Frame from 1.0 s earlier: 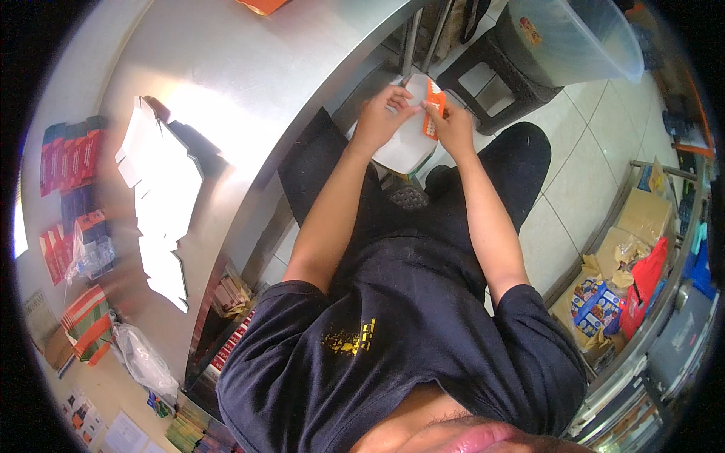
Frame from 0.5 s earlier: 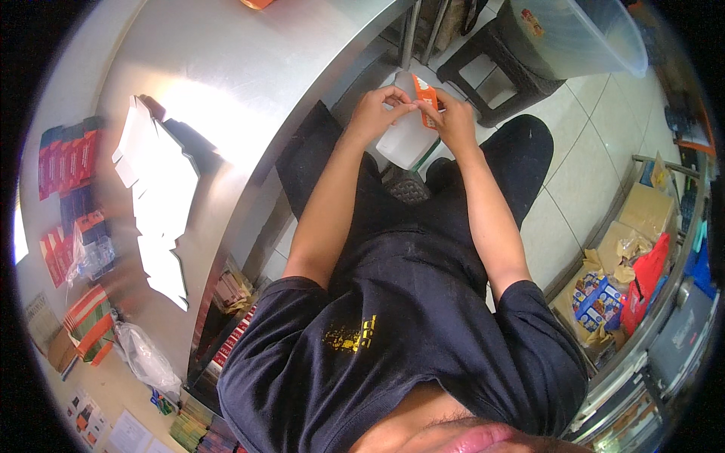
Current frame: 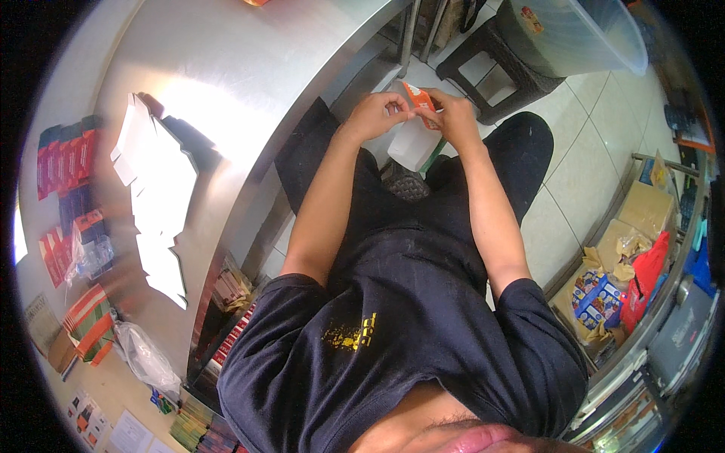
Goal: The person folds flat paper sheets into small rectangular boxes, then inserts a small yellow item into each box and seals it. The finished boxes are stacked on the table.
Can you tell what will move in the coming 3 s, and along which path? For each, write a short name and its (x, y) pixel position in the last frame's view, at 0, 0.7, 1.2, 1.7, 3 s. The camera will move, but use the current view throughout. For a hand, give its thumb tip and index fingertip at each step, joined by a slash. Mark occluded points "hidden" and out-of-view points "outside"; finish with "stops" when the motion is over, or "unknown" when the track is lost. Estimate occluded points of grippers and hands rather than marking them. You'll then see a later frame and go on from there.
left hand: (413, 116)/(404, 113) (414, 114)/(411, 119) (421, 109)/(419, 104) (423, 107)/(415, 105) (408, 91)/(409, 97)
right hand: (415, 110)/(422, 92) (426, 105)/(435, 88) (426, 101)/(433, 89) (425, 99)/(433, 88) (434, 103)/(438, 91)

